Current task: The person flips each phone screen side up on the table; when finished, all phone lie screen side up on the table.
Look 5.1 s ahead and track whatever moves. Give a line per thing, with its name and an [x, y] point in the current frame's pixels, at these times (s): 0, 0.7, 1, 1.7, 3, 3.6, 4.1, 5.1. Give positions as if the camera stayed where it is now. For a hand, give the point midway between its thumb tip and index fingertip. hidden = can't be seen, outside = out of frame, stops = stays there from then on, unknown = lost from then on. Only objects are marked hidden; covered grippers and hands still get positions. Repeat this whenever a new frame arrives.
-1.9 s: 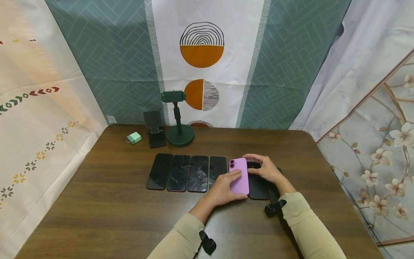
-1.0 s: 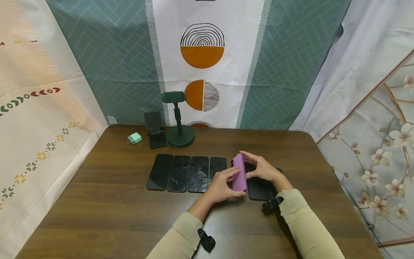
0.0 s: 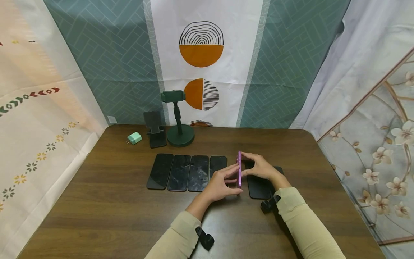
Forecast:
black smartphone: [259, 181] [259, 181] [259, 181] [259, 181] [259, 179] [258, 177] [259, 177] [256, 173]
left hand: [240, 178] [233, 177] [233, 180] [232, 184] [257, 189] [260, 187] [261, 186] [259, 181]
right hand: [238, 163] [236, 163] [237, 164] [237, 165] [257, 168] [258, 167] [262, 162] [258, 164]

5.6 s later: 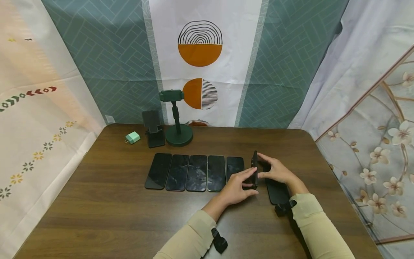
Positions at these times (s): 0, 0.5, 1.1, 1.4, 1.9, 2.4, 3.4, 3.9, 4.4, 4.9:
black smartphone: [277, 186] [277, 186] [277, 186] [277, 186] [277, 186] [278, 185] [279, 179] [279, 179] [277, 176] [273, 172]
left hand: [256, 180] [252, 179] [251, 183] [250, 183] [259, 185] [272, 192] [275, 190] [276, 189] [276, 188] [273, 180]
right hand: [255, 165] [253, 165] [255, 166] [255, 166] [267, 167] [272, 171] [281, 166] [285, 167] [283, 164] [275, 163]

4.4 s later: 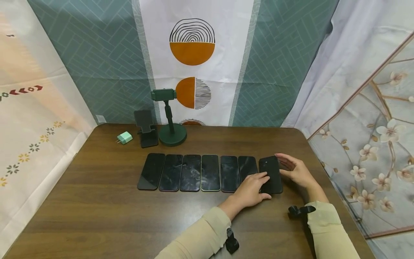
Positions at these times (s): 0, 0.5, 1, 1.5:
left hand: [270, 187] [266, 179] stops
right hand: [276, 163] [268, 162] [265, 163] [265, 164]

